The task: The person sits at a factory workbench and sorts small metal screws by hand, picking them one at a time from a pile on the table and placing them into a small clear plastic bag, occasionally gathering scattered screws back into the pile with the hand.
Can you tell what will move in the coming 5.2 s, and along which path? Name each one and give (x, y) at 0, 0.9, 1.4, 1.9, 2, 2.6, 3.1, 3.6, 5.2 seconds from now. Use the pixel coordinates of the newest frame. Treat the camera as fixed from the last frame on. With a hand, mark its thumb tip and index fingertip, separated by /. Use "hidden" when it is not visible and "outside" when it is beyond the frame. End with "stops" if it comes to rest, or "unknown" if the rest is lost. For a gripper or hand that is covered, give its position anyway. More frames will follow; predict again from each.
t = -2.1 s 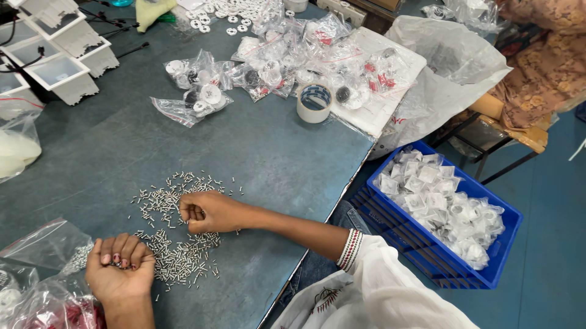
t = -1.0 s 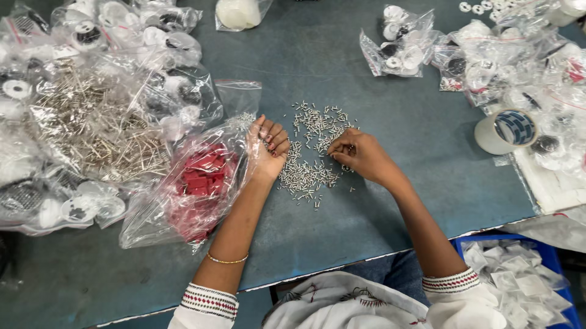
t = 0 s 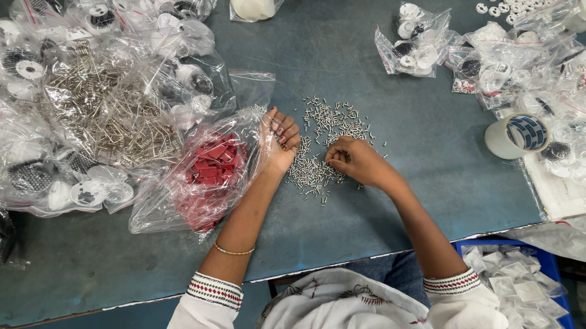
handful of small metal screws: (279, 139) (272, 140) (260, 142) (242, 139) (242, 139) (248, 138) (250, 138) hidden hidden
left hand: (275, 108)/(273, 129) (272, 120)/(278, 120) (260, 116)/(260, 122) (238, 110)/(236, 131) (239, 110)/(237, 131) (248, 109)/(243, 131) (249, 108)/(245, 129) (257, 107)/(258, 126) (257, 80)/(267, 90)
right hand: (328, 164)/(328, 161) (298, 137)/(299, 131) (293, 156)/(291, 138) (276, 206)/(281, 162) (280, 202)/(287, 158) (288, 197)/(296, 154) (290, 194)/(299, 150) (353, 146)/(349, 138) unknown

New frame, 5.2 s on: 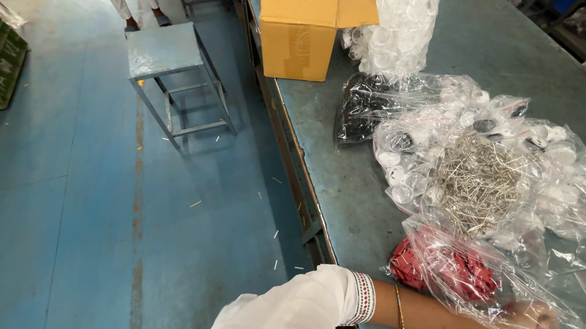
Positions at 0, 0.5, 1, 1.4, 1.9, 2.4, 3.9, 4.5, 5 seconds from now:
left hand: (550, 295)/(542, 308) (560, 305)/(556, 320) outside (526, 327)/outside (523, 277)/(499, 288) (546, 301)/(517, 307) (551, 304)/(523, 313) (548, 306)/(532, 318) (537, 311)/(554, 320)

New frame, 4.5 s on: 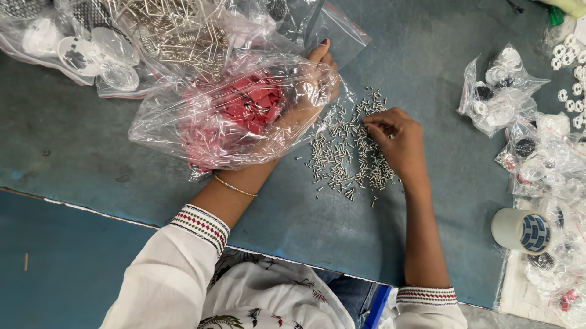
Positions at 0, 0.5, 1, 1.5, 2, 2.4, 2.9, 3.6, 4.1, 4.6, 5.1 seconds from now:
left hand: (325, 52)/(323, 73) (324, 62)/(337, 57) (320, 57)/(333, 53) (323, 64)/(331, 56) (323, 69)/(327, 48) (316, 48)/(306, 70) (316, 46)/(303, 72) (313, 43)/(301, 72) (311, 43)/(297, 72) stops
right hand: (370, 126)/(367, 118) (392, 127)/(386, 121) (384, 136)/(383, 128) (384, 130)/(383, 129) (385, 141)/(384, 138) (372, 139)/(376, 135) (370, 138)/(373, 134) (381, 134)/(375, 132) (341, 144)/(342, 142) (330, 146)/(334, 140) (360, 136)/(363, 132)

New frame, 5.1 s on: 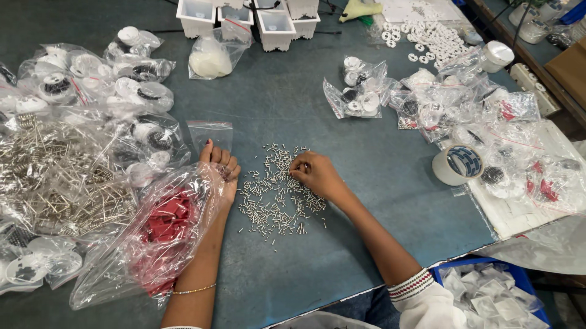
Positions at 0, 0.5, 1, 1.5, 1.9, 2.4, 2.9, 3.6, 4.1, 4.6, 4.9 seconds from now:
left hand: (210, 140)/(212, 165) (210, 140)/(213, 165) (212, 140)/(214, 165) (217, 137)/(219, 161) (218, 137)/(221, 158) (218, 137)/(221, 160) (218, 136)/(221, 161) (217, 138)/(220, 161) (219, 138)/(221, 159) (223, 139)/(227, 155) (221, 127)/(228, 142)
right hand: (290, 175)/(291, 171) (286, 176)/(285, 168) (286, 175)/(281, 169) (282, 181)/(278, 174) (270, 193)/(265, 186) (266, 194)/(263, 190) (268, 193)/(261, 188) (263, 198)/(260, 191) (273, 186)/(267, 185) (262, 193)/(260, 188) (259, 173)/(258, 168)

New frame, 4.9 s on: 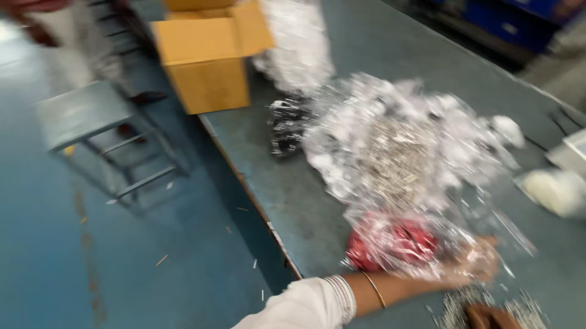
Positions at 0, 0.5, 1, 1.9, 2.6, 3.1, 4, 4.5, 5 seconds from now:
pile of small metal screws: (485, 309) (485, 309) (485, 309) (485, 309) (485, 309) outside outside outside outside
left hand: (488, 236)/(479, 251) (487, 230)/(485, 243) (486, 236)/(490, 247) (476, 261)/(490, 274) (475, 248)/(469, 259) (473, 235)/(453, 249) (460, 223)/(444, 239) (458, 224)/(443, 240) (463, 227)/(448, 244)

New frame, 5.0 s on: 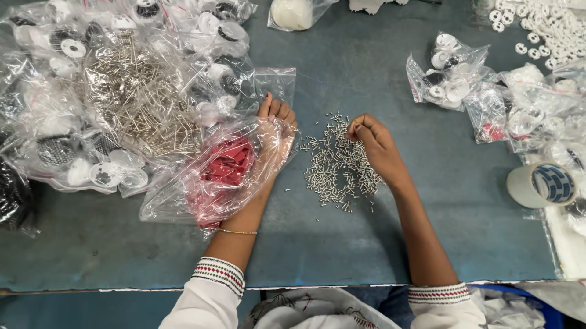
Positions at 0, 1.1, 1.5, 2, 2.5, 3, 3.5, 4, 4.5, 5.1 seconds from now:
right hand: (354, 127)/(348, 136) (343, 148)/(333, 144) (330, 156)/(317, 145) (336, 165)/(321, 166) (331, 174)/(324, 172) (329, 184)/(320, 181) (319, 182)/(312, 177) (335, 177)/(322, 177) (347, 184)/(336, 187) (337, 188)/(336, 183)

